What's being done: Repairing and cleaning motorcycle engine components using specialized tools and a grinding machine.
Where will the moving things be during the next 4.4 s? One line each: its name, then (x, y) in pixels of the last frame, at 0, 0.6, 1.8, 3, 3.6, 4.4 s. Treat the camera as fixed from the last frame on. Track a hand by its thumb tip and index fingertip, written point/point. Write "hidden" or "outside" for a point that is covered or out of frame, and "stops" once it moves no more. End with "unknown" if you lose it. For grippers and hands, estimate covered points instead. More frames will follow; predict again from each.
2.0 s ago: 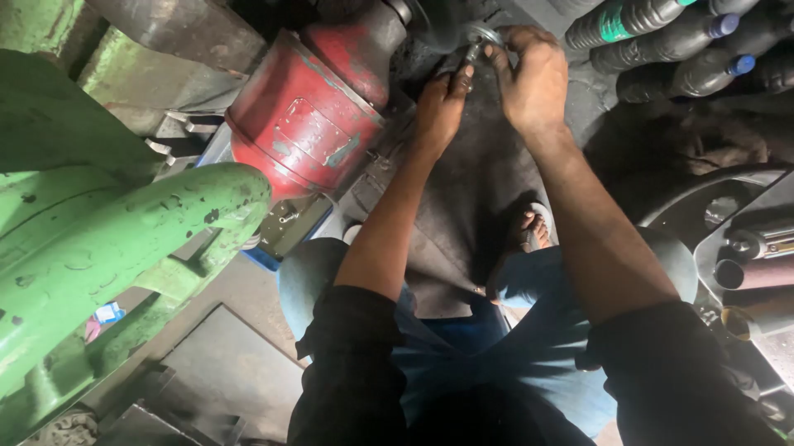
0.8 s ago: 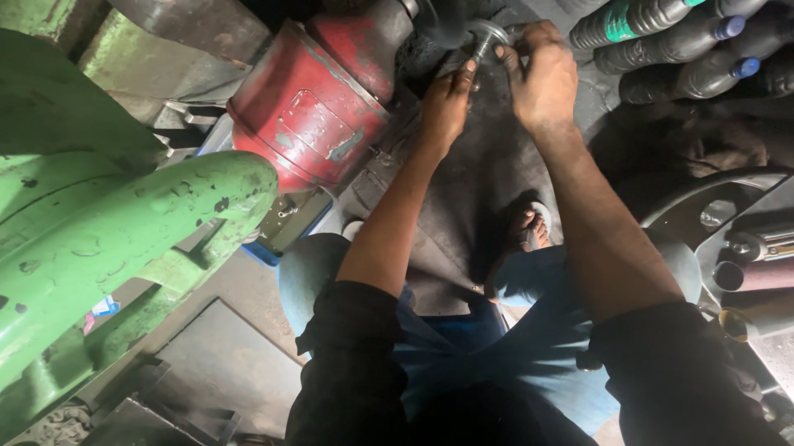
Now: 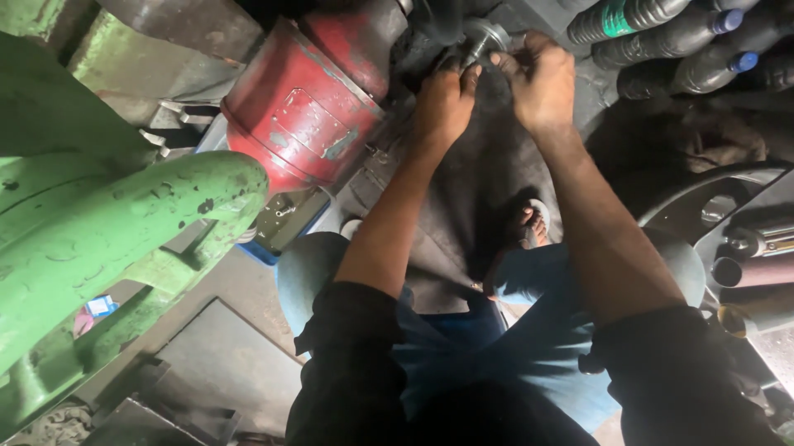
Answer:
steel crankshaft half (round web with shaft): (484, 37) (487, 43) (486, 31) (542, 84) (543, 84) (502, 76)
left hand: (478, 66)/(465, 73) (482, 67)/(471, 74) (474, 56)/(469, 73) (526, 78)/(532, 39) (532, 90)/(536, 50) (523, 102)/(512, 69)
right hand: (494, 57)/(519, 57) (497, 78)/(517, 65) (499, 56)/(518, 44) (594, 34)/(592, 33) (608, 42)/(614, 25) (535, 136)/(521, 89)

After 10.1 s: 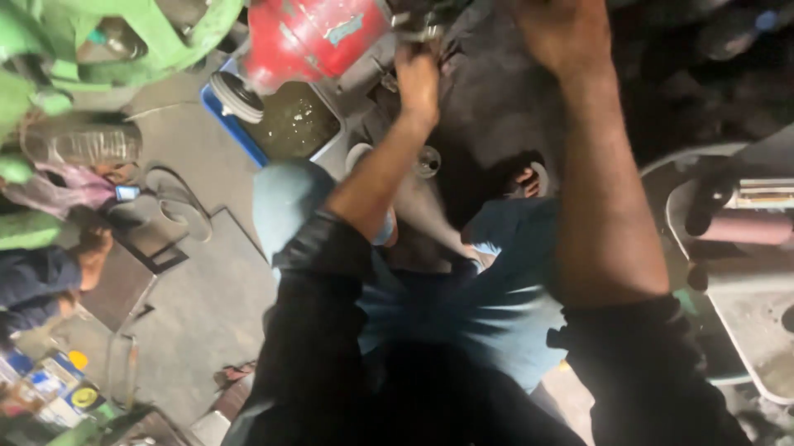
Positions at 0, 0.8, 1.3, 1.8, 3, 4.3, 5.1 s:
steel crankshaft half (round web with shaft): (419, 27) outside outside outside outside outside outside
left hand: (427, 47)/(429, 36) (506, 7)/outside (498, 3)/outside outside (504, 19)/(509, 3) (508, 22)/(514, 0) outside
right hand: outside outside/(510, 20) outside/(501, 8) outside outside outside/(522, 1) outside

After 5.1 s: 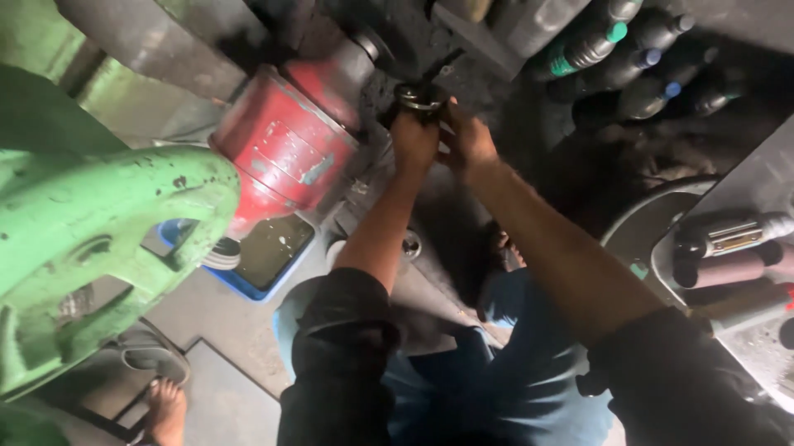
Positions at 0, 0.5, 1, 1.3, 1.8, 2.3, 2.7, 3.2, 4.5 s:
steel crankshaft half (round web with shaft): (419, 99) (407, 94) (416, 95) (428, 94) (424, 95) (427, 97) (428, 116) (406, 100) (431, 105)
left hand: (434, 112)/(431, 97) (424, 108)/(419, 102) (427, 111)/(426, 107) (437, 112)/(435, 103) (435, 114)/(433, 102) (434, 119)/(435, 106) (441, 127)/(445, 117) (418, 124)/(415, 109) (445, 127)/(444, 113)
right hand: (453, 96)/(433, 100) (438, 97)/(420, 99) (448, 100)/(430, 100) (457, 102)/(442, 101) (447, 106)/(434, 96) (451, 117)/(438, 102) (463, 114)/(448, 118) (440, 108)/(427, 106) (474, 125)/(467, 118)

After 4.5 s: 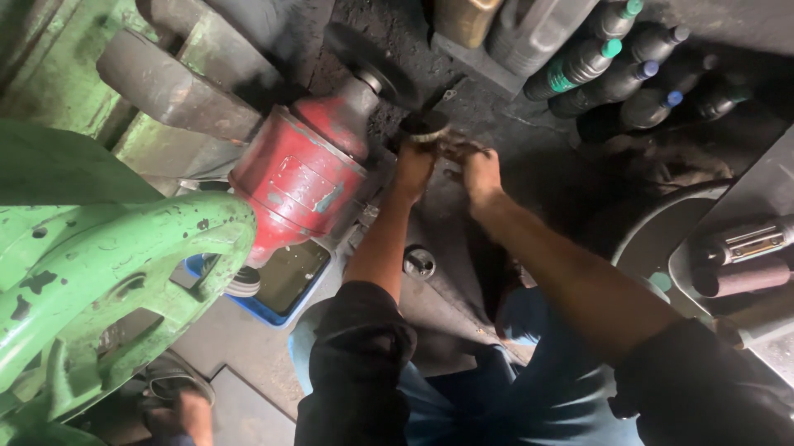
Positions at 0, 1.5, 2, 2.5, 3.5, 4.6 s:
left hand: (440, 147)/(438, 134) (414, 146)/(411, 133) (420, 149)/(421, 134) (422, 141)/(424, 129) (425, 147)/(425, 140) (427, 146)/(428, 131)
right hand: (465, 143)/(459, 138) (436, 135)/(428, 138) (439, 135)/(436, 135) (433, 142)/(430, 130) (458, 145)/(446, 138) (439, 127)/(432, 134)

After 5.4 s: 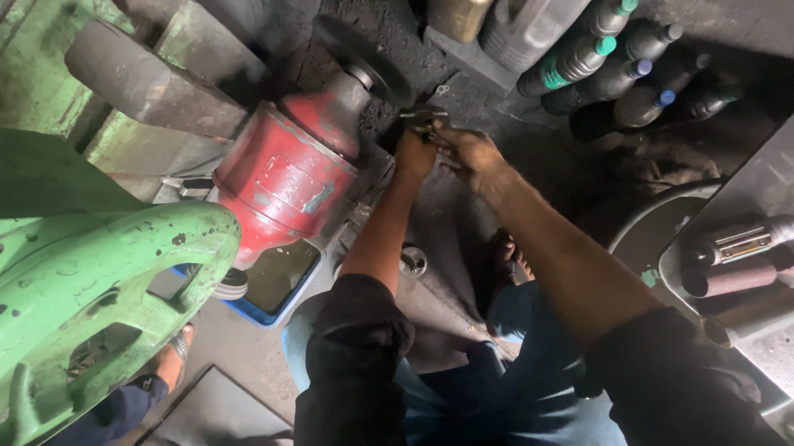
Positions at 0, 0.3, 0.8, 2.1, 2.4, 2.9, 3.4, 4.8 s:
left hand: (432, 137)/(432, 126) (433, 129)/(432, 121) (427, 132)/(430, 126) (427, 135)/(427, 120) (435, 138)/(429, 127) (430, 134)/(432, 123) (431, 136)/(433, 135) (431, 143)/(420, 146)
right hand: (437, 125)/(434, 134) (438, 129)/(433, 127) (437, 129)/(431, 123) (434, 142)/(426, 129) (440, 141)/(432, 128) (444, 142)/(434, 127) (442, 135)/(437, 131) (439, 145)/(448, 127)

